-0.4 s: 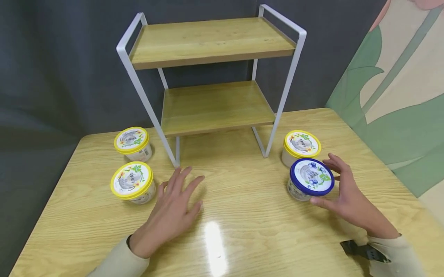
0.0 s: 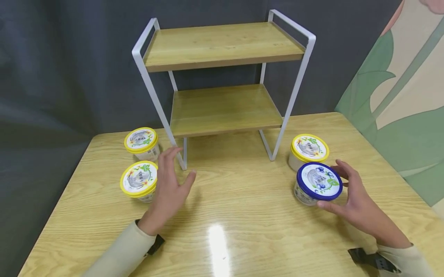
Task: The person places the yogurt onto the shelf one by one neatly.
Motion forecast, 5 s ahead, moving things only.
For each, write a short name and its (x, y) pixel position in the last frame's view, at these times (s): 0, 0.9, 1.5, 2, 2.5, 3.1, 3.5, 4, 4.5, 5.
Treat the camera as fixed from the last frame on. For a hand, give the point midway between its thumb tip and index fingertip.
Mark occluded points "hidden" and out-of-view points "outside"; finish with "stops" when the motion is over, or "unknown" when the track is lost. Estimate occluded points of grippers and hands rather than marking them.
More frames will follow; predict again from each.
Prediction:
yogurt tub with blue lid: (318, 185) (318, 184) (317, 184) (317, 183) (311, 186) (276, 156) (261, 122) (260, 115) (260, 112) (258, 109)
left hand: (194, 160) (180, 133) stops
right hand: (332, 183) (329, 182) (328, 182) (327, 180) (322, 181) (288, 153) (279, 114) (276, 109) (278, 105) (284, 107)

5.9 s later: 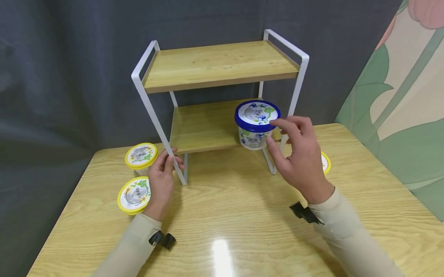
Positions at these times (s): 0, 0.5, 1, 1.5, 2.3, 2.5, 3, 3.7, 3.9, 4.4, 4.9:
yogurt tub with blue lid: (257, 124) (261, 120) (259, 116) stops
yogurt tub with yellow lid: (323, 164) (323, 164) (323, 164) (323, 164) (323, 164) (323, 164) (323, 164) (307, 162) (304, 159) (300, 159) (299, 159)
right hand: (274, 130) (268, 135) (275, 132) (281, 130) (317, 128) (321, 136) (319, 160) (311, 154) (307, 152) (305, 150) (304, 150)

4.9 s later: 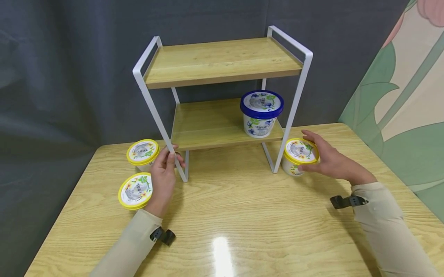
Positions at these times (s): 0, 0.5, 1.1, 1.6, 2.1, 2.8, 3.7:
yogurt tub with yellow lid: (300, 157) (299, 156) (299, 156) (299, 155) (299, 150) (335, 94) (308, 3)
right hand: (306, 150) (304, 149) (310, 152) (308, 150) (310, 144) (355, 86) outside

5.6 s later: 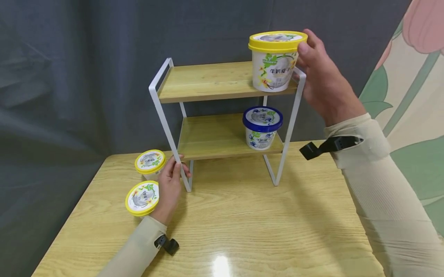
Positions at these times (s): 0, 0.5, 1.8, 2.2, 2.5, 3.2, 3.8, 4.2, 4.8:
yogurt tub with yellow lid: (144, 200) (144, 200) (144, 200) (144, 200) (144, 200) (144, 200) (148, 198) (154, 197) (165, 193)
left hand: (186, 158) (187, 159) (186, 159) (185, 159) (180, 170) (166, 191) (152, 195) (156, 192) (167, 191)
right hand: (302, 40) (298, 120) (286, 153) stops

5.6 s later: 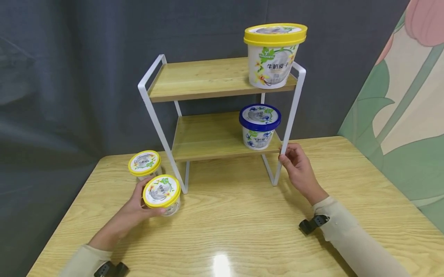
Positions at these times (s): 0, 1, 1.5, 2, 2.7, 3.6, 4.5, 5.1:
yogurt tub with yellow lid: (162, 195) (156, 182) (178, 164) (201, 140) (205, 138) (204, 131) stops
left hand: (163, 192) (157, 183) (180, 163) (199, 136) (201, 130) (199, 124) (197, 142) (182, 182)

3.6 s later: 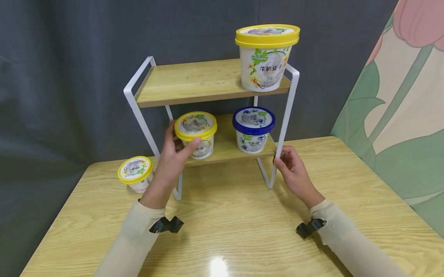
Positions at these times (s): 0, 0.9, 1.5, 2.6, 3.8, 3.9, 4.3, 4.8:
left hand: (191, 129) (189, 148) (174, 189) (132, 166) (139, 166) (137, 165) (144, 166) (144, 169)

